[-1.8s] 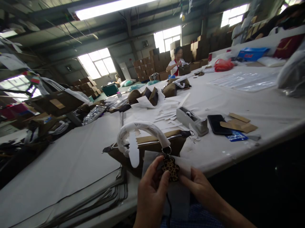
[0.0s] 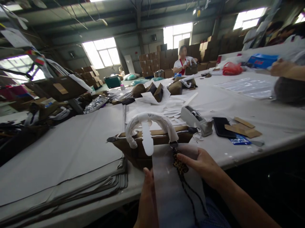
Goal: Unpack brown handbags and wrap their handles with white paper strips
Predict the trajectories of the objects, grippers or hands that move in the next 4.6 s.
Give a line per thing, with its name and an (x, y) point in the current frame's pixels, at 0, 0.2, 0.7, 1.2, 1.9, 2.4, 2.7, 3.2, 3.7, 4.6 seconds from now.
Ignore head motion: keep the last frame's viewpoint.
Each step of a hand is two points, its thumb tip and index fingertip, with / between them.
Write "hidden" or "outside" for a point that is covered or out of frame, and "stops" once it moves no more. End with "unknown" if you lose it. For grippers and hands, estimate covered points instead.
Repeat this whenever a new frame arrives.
white wrapping paper sheet: (176, 185) (178, 185) (177, 184) (174, 172) (170, 163) (166, 173) (167, 174) (168, 164) (168, 162) (168, 166)
leopard-print charm with cords: (180, 165) (177, 162) (174, 162) (172, 160) hidden hidden hidden hidden hidden hidden
left hand: (147, 165)/(163, 161) (174, 169)/(173, 162) (173, 165)/(169, 155) (173, 167)/(172, 158) (167, 169)/(162, 150) (168, 171)/(159, 151) (172, 166)/(170, 163) (171, 162)/(168, 158) (170, 161)/(168, 158) (172, 160)/(168, 156)
right hand: (177, 154)/(172, 147) (175, 156)/(172, 148) (189, 162)/(180, 161) (174, 167)/(175, 163) (171, 161)/(174, 171) (172, 160)/(175, 171) (172, 159)/(175, 171) (205, 113)/(206, 117) (214, 109)/(213, 112) (202, 161)/(202, 164)

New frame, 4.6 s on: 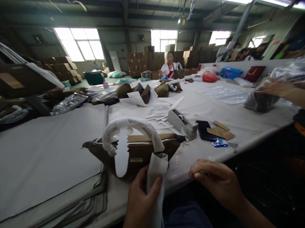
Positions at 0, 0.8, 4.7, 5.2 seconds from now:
white wrapping paper sheet: (156, 181) (156, 187) (156, 189) (156, 190)
right hand: (193, 174)/(193, 177) (167, 166)/(172, 174) unknown

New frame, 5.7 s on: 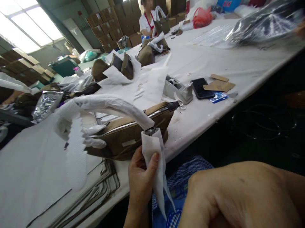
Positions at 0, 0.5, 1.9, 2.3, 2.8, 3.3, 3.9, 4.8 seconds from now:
white wrapping paper sheet: (155, 163) hidden (152, 161) (153, 161) (149, 164) (150, 164) (151, 162) (152, 161)

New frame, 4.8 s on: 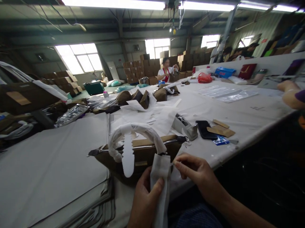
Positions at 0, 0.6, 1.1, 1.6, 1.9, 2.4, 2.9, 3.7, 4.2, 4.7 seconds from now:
white wrapping paper sheet: (161, 186) (163, 186) (162, 187) (161, 185) (161, 184) (161, 183) (160, 180) (161, 179) (161, 185) (161, 184)
right hand: (174, 163)/(173, 166) (166, 173)/(162, 175) (177, 170)/(176, 170) (204, 158)/(206, 162) (205, 159)/(208, 156) (211, 138)/(207, 137) (190, 120)/(190, 123) (197, 136)/(198, 138) (163, 160)/(167, 167) (166, 164)/(171, 180)

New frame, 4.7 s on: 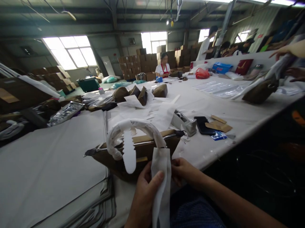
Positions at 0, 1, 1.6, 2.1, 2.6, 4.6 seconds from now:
white wrapping paper sheet: (162, 181) (166, 176) (165, 171) hidden hidden (164, 170)
left hand: (165, 170)/(164, 164) (166, 160)/(159, 152) (167, 180)/(160, 175) unknown
right hand: (167, 161)/(172, 177) (173, 194)/(168, 191) (190, 124)/(187, 121) (194, 114)/(192, 118) (196, 129)/(196, 132) (211, 128)/(210, 124)

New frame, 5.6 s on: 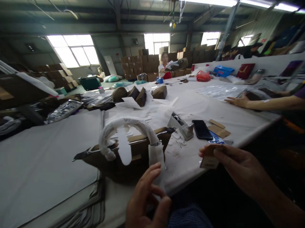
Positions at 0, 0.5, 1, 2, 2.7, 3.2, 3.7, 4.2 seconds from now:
brown handbag with white-wrapped handles: (130, 155) (130, 155) (130, 155) (129, 150) (131, 151) (130, 150) (127, 146) (127, 146)
brown cardboard hang tag: (210, 158) (198, 171) hidden hidden (140, 162) (141, 160) (136, 160) (132, 162)
left hand: (177, 202)/(163, 170) (162, 194)/(167, 195) (120, 186)/(127, 181) (111, 148)/(117, 146) (98, 161)/(98, 160) (121, 152)/(119, 152) (128, 157)/(133, 154) (128, 159)/(130, 158)
right hand: (214, 152)/(205, 148) (200, 170)/(197, 156) (147, 189)/(148, 191) (127, 147)/(121, 144) (140, 159)/(136, 152) (143, 154)/(141, 151) (142, 153)/(140, 151) (136, 154)/(133, 155)

